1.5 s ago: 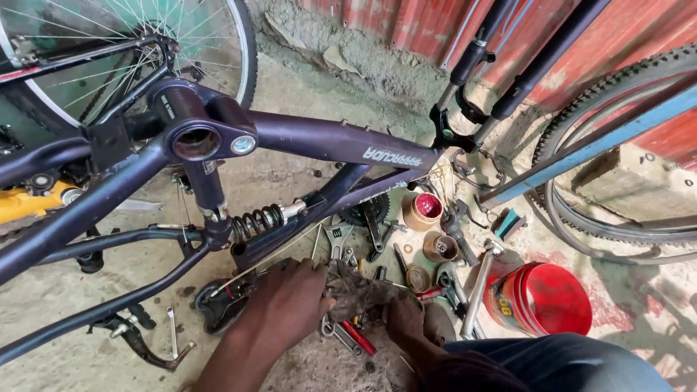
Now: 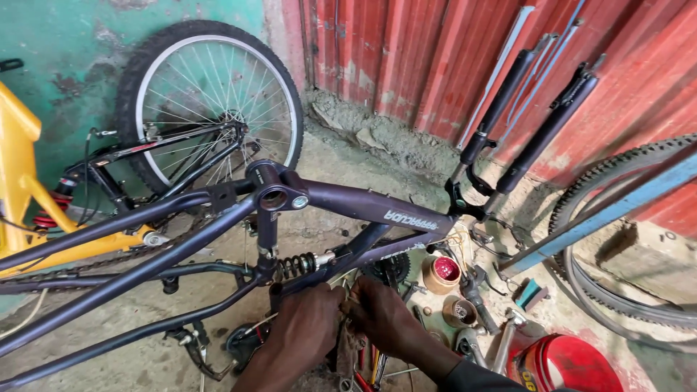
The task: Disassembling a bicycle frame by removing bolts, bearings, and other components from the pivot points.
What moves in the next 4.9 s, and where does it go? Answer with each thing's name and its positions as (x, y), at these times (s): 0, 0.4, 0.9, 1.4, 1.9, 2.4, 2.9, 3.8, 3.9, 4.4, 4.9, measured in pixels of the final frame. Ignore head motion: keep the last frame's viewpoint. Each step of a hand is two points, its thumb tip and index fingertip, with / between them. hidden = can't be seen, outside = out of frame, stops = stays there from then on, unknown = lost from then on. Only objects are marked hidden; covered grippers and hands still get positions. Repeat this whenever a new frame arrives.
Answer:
dirty brown rag: (348, 332) (340, 341) (338, 341) (341, 333) (351, 348) (334, 347) (350, 324) (344, 339) (340, 334) (348, 333) (381, 296)
left hand: (323, 312)/(334, 305) (326, 313)/(335, 305) (341, 305)/(339, 307) (333, 284)/(342, 289) (346, 318)/(348, 305) (336, 294)/(341, 307) (343, 319)/(336, 305) (342, 299)/(344, 298) (343, 297)/(341, 295) (336, 290)/(339, 297) (327, 313)/(316, 305)
right hand: (348, 307)/(357, 310) (342, 304)/(347, 328) (348, 322)/(346, 310) (345, 301)/(345, 303) (350, 293)/(359, 303) (346, 310)/(338, 292) (355, 290)/(356, 295) (347, 310)/(348, 301) (339, 303)/(342, 292) (349, 310)/(354, 300) (405, 239)/(417, 230)

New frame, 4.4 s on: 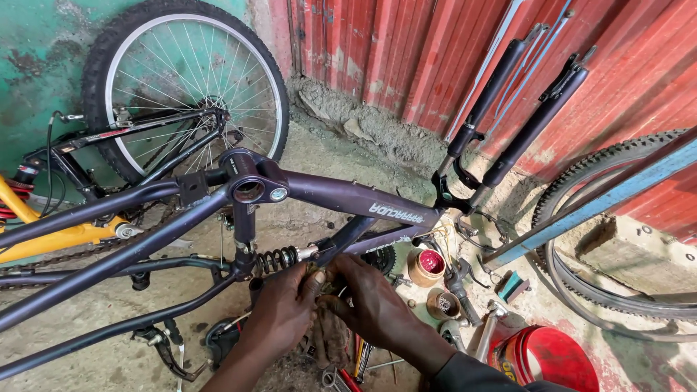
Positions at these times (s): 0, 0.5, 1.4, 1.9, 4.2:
dirty brown rag: (329, 324) (361, 287) (418, 246) (404, 287) (381, 330)
left hand: (317, 281)/(321, 288) (308, 304)/(297, 296) (312, 349)/(296, 339) (306, 351)/(297, 341) (211, 254)/(212, 260)
right hand: (330, 301)/(335, 292) (387, 229)/(399, 220) (514, 210)/(534, 207) (416, 239)/(427, 239) (388, 322)/(393, 298)

